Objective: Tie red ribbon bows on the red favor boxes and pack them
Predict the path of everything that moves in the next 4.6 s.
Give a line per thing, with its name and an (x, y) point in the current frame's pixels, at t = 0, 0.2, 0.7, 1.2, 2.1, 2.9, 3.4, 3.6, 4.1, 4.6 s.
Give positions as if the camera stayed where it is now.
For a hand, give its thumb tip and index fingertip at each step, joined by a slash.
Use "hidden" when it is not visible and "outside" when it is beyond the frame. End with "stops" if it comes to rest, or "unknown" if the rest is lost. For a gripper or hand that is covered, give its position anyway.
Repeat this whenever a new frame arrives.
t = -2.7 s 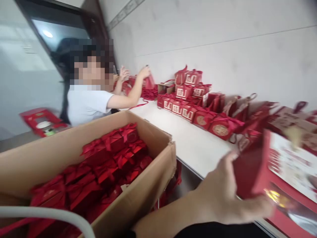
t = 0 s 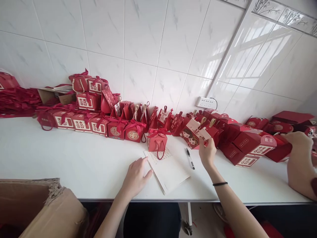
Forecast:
red triangular box with cartoon couple: (194, 134) (196, 134) (186, 135) stops
black and clear pen: (190, 159) (197, 160) (207, 156) (226, 172) (213, 163) (192, 154) (181, 149) (174, 141) stops
left hand: (150, 169)/(149, 159) (149, 169)/(149, 160) (149, 169)/(150, 163) (149, 169)/(150, 163) (151, 175)/(152, 168) (149, 170)/(150, 163) (149, 169)/(150, 163) (149, 169)/(150, 163) (149, 170)/(150, 162) (111, 134)/(101, 129)
right hand: (201, 137)/(204, 143) (204, 137)/(208, 144) (187, 138)/(193, 139) (188, 144)/(194, 146) (217, 169)/(216, 169) (184, 145)/(183, 145) (184, 151)/(182, 152) (177, 143)/(176, 143) (175, 142)/(173, 144) (178, 139)/(176, 147)

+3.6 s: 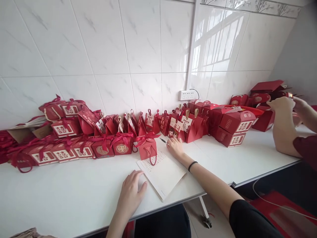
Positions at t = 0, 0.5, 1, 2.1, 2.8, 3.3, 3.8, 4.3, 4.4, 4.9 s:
dark red favor box with bow and gold cord: (103, 147) (103, 147) (103, 147) (101, 162) (127, 206) (129, 198) (130, 196) (134, 202) stops
left hand: (143, 181)/(144, 173) (143, 182)/(143, 173) (97, 156)/(84, 154) (109, 161)/(82, 164) unknown
right hand: (169, 144)/(168, 144) (166, 143)/(166, 146) (166, 141)/(168, 148) (164, 143)/(165, 148) (144, 194)/(143, 187) (143, 210)/(141, 203) (131, 214)/(126, 200) (135, 224)/(125, 228) (136, 226)/(128, 230) (141, 227)/(132, 230)

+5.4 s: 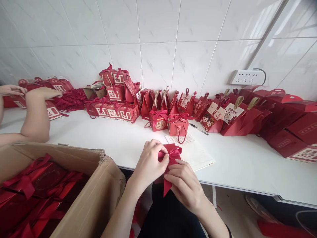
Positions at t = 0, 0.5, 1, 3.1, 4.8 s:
dark red favor box with bow and gold cord: (169, 162) (169, 163) (170, 164) (173, 162) (187, 162)
right hand: (171, 179)/(165, 178) (165, 184)/(158, 184) (170, 139)/(184, 150) (187, 151)/(188, 159) (209, 150)/(189, 144)

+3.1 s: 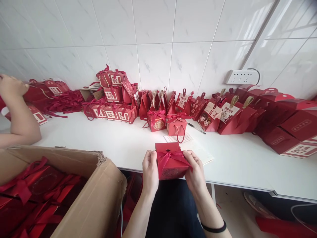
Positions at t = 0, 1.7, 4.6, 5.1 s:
dark red favor box with bow and gold cord: (171, 161) (185, 161) hidden hidden
right hand: (185, 150)/(186, 158) (206, 149)/(186, 143) unknown

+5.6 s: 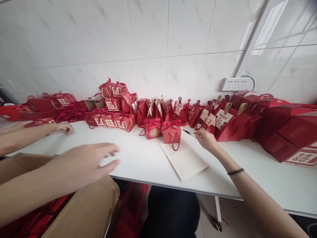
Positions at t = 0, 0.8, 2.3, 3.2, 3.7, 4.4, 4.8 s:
black and clear pen: (191, 134) (200, 133) (200, 145) (197, 143) (196, 142) (193, 141) (194, 135)
left hand: (116, 158)/(117, 155) (172, 139)/(174, 141) stops
right hand: (197, 135)/(194, 136) (196, 131)/(191, 128) (175, 146)/(182, 149) (176, 147)/(182, 151) (178, 147)/(183, 150) (178, 147)/(183, 151) (187, 134)/(189, 136)

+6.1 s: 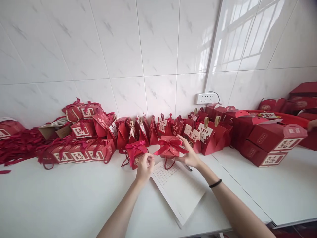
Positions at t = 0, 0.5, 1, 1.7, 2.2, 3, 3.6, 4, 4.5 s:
light red favor box with bow and red cord: (170, 148) (167, 155) (165, 157) stops
left hand: (153, 158)/(153, 159) (166, 153)/(157, 142) (165, 154)/(159, 145) (166, 153)/(159, 146) (167, 157)/(158, 149) (167, 157)/(158, 149) (154, 151)/(153, 158) stops
right hand: (174, 156)/(177, 135) (176, 165)/(173, 139) (176, 149)/(178, 152) (176, 151)/(179, 154) (174, 159)/(178, 162) (175, 157)/(180, 162) (174, 152)/(181, 160) (174, 152)/(179, 159) (174, 151)/(176, 157)

